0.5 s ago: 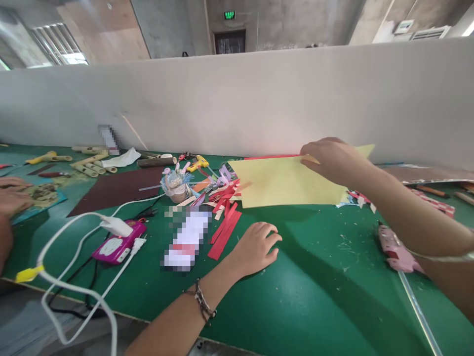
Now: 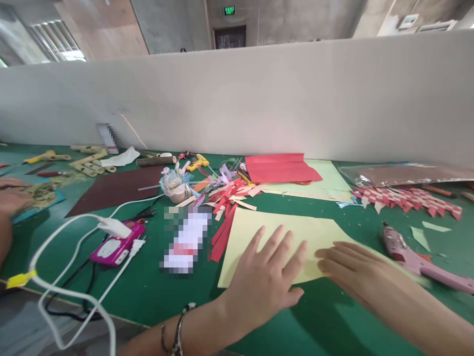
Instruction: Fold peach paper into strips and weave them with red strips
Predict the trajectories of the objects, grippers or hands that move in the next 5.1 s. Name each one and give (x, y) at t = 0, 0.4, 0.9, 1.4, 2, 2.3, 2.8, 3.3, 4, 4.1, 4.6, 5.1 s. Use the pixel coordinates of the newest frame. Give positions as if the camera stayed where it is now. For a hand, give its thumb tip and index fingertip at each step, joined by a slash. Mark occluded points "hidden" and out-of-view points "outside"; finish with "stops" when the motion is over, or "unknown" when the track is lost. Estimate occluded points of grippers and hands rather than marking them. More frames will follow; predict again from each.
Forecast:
pale yellow-peach paper sheet: (300, 247) (303, 269) (298, 265) (302, 265) (297, 262) (299, 266) (279, 272) (286, 263) (296, 283) (298, 284) (298, 284) (303, 282)
left hand: (303, 288)/(305, 253) (276, 311)/(276, 311) (294, 286)/(297, 263) (312, 285)/(311, 248) (298, 249)/(285, 259) (289, 250)/(273, 267) (276, 243)/(259, 254) (289, 234)/(264, 248) (304, 242)/(283, 263) (304, 242)/(283, 265) (298, 246)/(277, 270) (299, 245)/(277, 265)

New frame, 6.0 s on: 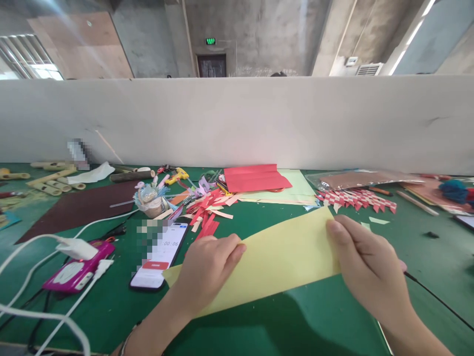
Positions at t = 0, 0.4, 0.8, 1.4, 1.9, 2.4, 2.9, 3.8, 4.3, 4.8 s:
pale yellow-peach paper sheet: (259, 265) (250, 274) (249, 279) (253, 285) (253, 286) (250, 281) (254, 277) (260, 286) (266, 292) (285, 286)
left hand: (242, 245)/(231, 264) (261, 240)/(251, 262) (260, 242)/(247, 269) (260, 247)/(247, 273) (261, 248)/(245, 274) (261, 244)/(245, 269) (260, 244)/(244, 267) (247, 258)/(238, 271) (245, 261)/(232, 276) (178, 235)/(183, 226)
right hand: (329, 224)/(344, 255) (313, 237)/(320, 264) (318, 238)/(329, 271) (316, 240)/(314, 262) (318, 240)/(315, 261) (319, 237)/(316, 262) (325, 228)/(329, 256) (295, 254)/(293, 264) (271, 260)/(277, 277) (295, 260)/(295, 272)

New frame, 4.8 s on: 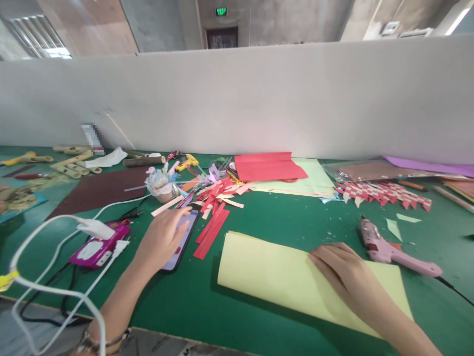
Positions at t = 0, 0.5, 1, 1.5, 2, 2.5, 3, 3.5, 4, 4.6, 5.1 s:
pale yellow-peach paper sheet: (302, 282) (289, 283) (275, 279) (274, 266) (278, 265) (276, 265) (281, 266) (277, 264) (277, 259) (293, 265) (312, 262)
left hand: (189, 222)/(194, 214) (260, 250)/(256, 262) (251, 251)/(247, 261) (242, 240)/(246, 242) (256, 278)/(264, 254) (239, 281)/(246, 250) (238, 279)/(247, 250) (237, 277)/(246, 248) (250, 282)/(248, 259) (282, 227)/(274, 238) (219, 200)/(222, 205)
right hand: (315, 257)/(314, 269) (302, 255)/(302, 269) (274, 248)/(282, 262) (270, 239)/(277, 249) (270, 238)/(276, 249) (266, 249)/(261, 239) (291, 345)/(274, 287) (345, 347)/(340, 294) (313, 283)/(299, 274) (314, 240)/(316, 250) (343, 249)/(342, 258)

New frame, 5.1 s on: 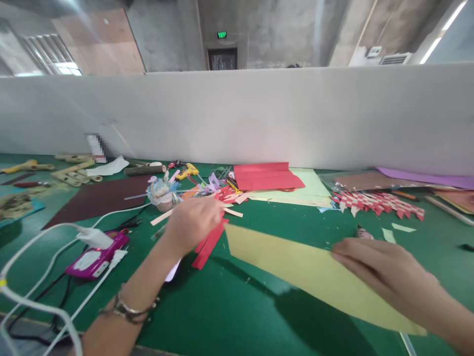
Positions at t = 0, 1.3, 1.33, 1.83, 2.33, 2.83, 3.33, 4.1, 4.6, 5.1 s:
pale yellow-peach paper sheet: (311, 271) (272, 305) (272, 306) (275, 312) (287, 300) (292, 305) (281, 308) (279, 308) (282, 315) (317, 295)
left hand: (221, 209)/(224, 214) (271, 272)/(258, 286) (273, 272)/(260, 287) (256, 283)/(250, 298) (224, 275)/(242, 264) (290, 285)/(265, 296) (263, 277)/(249, 290) (269, 282)/(257, 288) (258, 277)/(250, 288) (218, 254)/(224, 254)
right hand: (339, 257)/(339, 267) (310, 280)/(313, 284) (302, 282)/(311, 295) (292, 289)/(311, 311) (341, 308)/(358, 321) (296, 284)/(302, 307) (330, 279)/(339, 297) (291, 282)/(302, 296) (296, 287)/(320, 310) (344, 292)/(363, 309)

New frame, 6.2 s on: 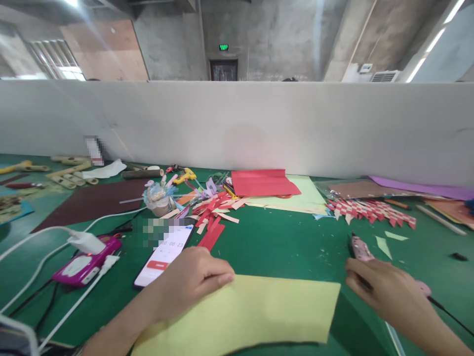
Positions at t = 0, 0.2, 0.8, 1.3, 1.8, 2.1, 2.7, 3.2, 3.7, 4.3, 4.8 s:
pale yellow-peach paper sheet: (243, 311) (254, 320) (265, 328) (313, 264) (290, 297) (294, 291) (263, 292) (255, 302) (272, 275) (276, 267) (273, 262)
left hand: (237, 275)/(223, 298) (250, 288)/(235, 304) (248, 286)/(243, 303) (201, 242)/(201, 253) (209, 248)/(218, 239) (181, 242)/(188, 231) (253, 264)/(242, 278) (291, 310)/(248, 288) (247, 227)/(233, 234) (265, 353)/(271, 290) (251, 282)/(245, 284)
right hand: (350, 275)/(353, 286) (324, 298)/(315, 287) (280, 303)/(293, 325) (347, 274)/(347, 286) (312, 284)/(301, 278) (316, 282)/(307, 274) (309, 279)/(313, 251) (292, 302)/(274, 277) (315, 306)/(305, 313) (293, 307)/(282, 313) (285, 273)/(287, 281)

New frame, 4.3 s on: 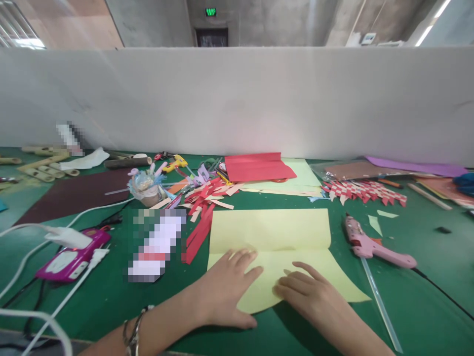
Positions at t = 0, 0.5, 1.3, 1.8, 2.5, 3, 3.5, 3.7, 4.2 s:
pale yellow-peach paper sheet: (270, 252) (267, 247) stops
left hand: (260, 333)/(265, 274) (245, 267)/(240, 269) (268, 317)/(274, 271) unknown
right hand: (287, 289)/(276, 294) (279, 256)/(282, 263) (283, 251)/(284, 255) (283, 249)/(286, 254) (283, 250)/(285, 254) (283, 249)/(285, 255) (283, 250)/(284, 255) (279, 250)/(280, 256) (262, 250)/(264, 257)

